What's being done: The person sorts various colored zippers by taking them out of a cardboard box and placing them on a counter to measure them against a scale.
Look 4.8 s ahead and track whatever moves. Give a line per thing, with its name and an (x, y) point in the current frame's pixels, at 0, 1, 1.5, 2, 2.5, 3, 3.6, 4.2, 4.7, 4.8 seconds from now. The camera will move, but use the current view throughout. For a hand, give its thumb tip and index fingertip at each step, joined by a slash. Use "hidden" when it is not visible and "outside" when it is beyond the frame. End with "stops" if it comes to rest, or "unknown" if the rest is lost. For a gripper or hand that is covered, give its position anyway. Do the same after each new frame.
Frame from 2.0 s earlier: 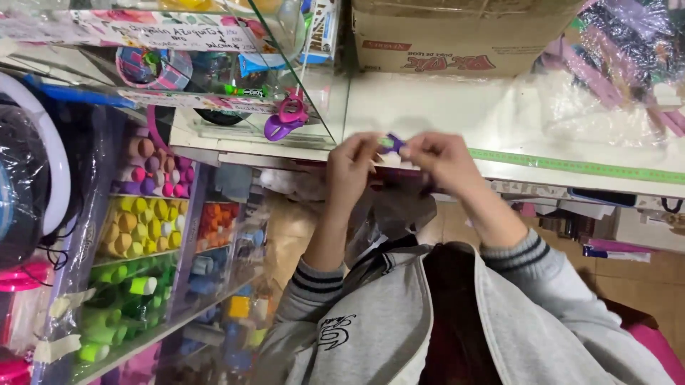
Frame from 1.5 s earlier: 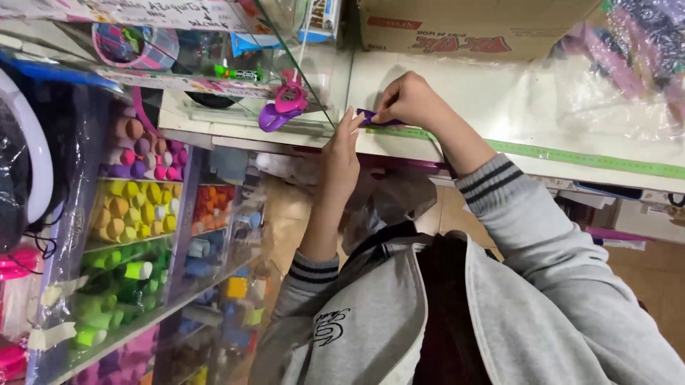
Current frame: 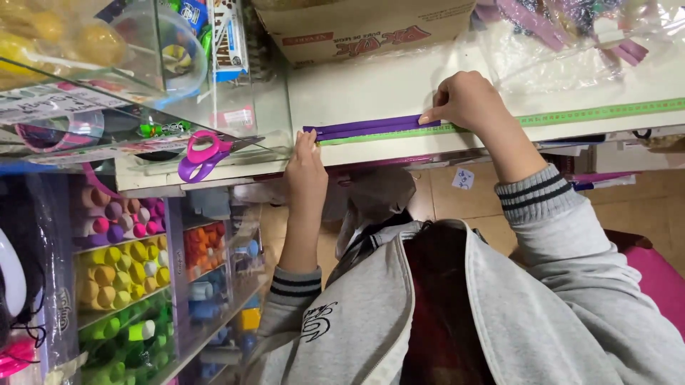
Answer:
purple zipper: (371, 127) (606, 72) hidden hidden hidden hidden hidden hidden hidden hidden
pink zipper: hidden outside outside outside outside outside outside (402, 79) (392, 143) (402, 141)
left hand: (315, 148)/(312, 133) (551, 142)/(548, 137) (470, 100)/(472, 99) outside outside outside outside outside (377, 119)/(381, 106) (381, 141)/(382, 113)
right hand: (421, 121)/(444, 115) (589, 98)/(598, 105) (571, 80)/(571, 81) outside outside outside outside outside (372, 105)/(375, 92) (374, 111)/(375, 102)

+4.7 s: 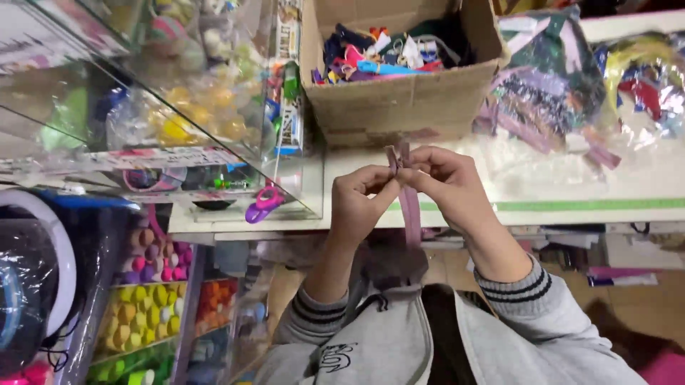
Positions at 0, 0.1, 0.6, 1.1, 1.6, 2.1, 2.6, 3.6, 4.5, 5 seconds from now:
pink zipper: (410, 203) (418, 203) (405, 208) (393, 214) (357, 198) (387, 196) (392, 196) (536, 245) hidden hidden
left hand: (400, 181)/(403, 172) (402, 198)/(404, 178) (356, 227)/(359, 220) (329, 224)/(318, 195) (337, 222)/(321, 194) (342, 221)/(324, 194) (342, 219)/(328, 193) (523, 252)/(532, 232) (429, 160)/(432, 141) (330, 38)/(332, 24)
right hand: (398, 169)/(400, 161) (398, 175)/(399, 169) (387, 194)/(388, 196) (353, 192)/(355, 194) (340, 200)/(369, 192) (427, 188)/(442, 197) (440, 192)/(452, 192) (558, 245)/(568, 247) (545, 147)/(563, 129) (485, 77)/(486, 57)

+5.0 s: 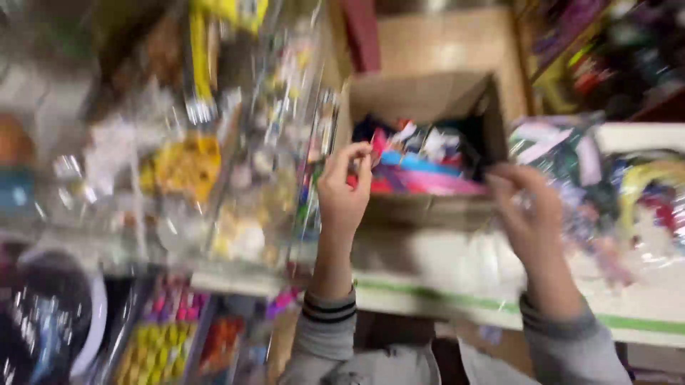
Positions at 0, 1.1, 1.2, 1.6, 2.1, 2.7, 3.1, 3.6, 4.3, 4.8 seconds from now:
blue zipper: hidden hidden hidden hidden hidden hidden hidden (428, 143) (401, 276) (359, 278)
bunch of blue zippers: (417, 165) (415, 143) (415, 133) (446, 150) (429, 156) (419, 155) (431, 150) (434, 172) (424, 155) (424, 155)
left hand: (363, 160)/(367, 149) (410, 177)/(395, 153) (410, 172)/(397, 149) (406, 170)/(395, 154) (414, 132)/(417, 128) (395, 138)/(393, 143) (379, 149)/(384, 148) (430, 139)/(422, 119) (380, 268)/(378, 265) (336, 303)/(336, 280)
right hand: (504, 196)/(506, 179) (433, 154)/(428, 157) (435, 141)/(430, 141) (448, 151)/(449, 122) (433, 164)/(418, 148) (434, 162)/(438, 170) (437, 154)/(442, 171) (437, 153)/(433, 130) (388, 279)/(389, 267) (354, 278)/(362, 275)

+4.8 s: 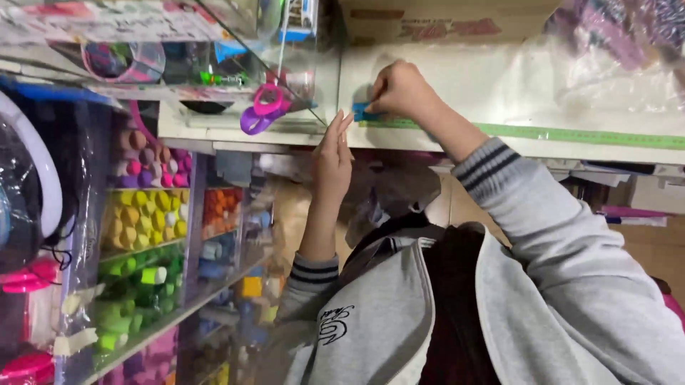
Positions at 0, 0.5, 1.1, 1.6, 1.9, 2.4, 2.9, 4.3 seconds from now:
blue zipper: (369, 111) (375, 112) (409, 114) (409, 114) (414, 109) (555, 179) outside outside
left hand: (343, 139)/(341, 111) (355, 134)/(354, 110) (360, 133)/(359, 111) (360, 133)/(359, 111) (382, 114)/(372, 94) (564, 179)/(592, 169) outside outside
right hand: (363, 112)/(372, 107) (370, 114)/(385, 107) (464, 112)/(481, 106) (461, 116)/(474, 105) (462, 112)/(469, 107) (633, 188)/(637, 187) outside (615, 183)/(620, 178)

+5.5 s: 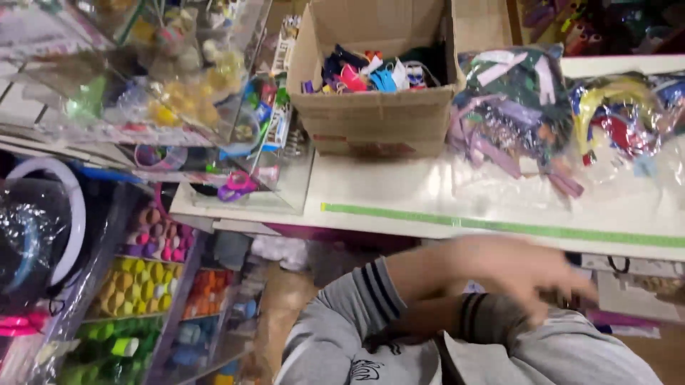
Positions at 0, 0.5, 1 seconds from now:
left hand: (546, 301)/(588, 292) (416, 54)/(418, 52) (351, 66)/(343, 61)
right hand: (341, 298)/(345, 297) (339, 249)/(350, 251) (404, 100)/(396, 104)

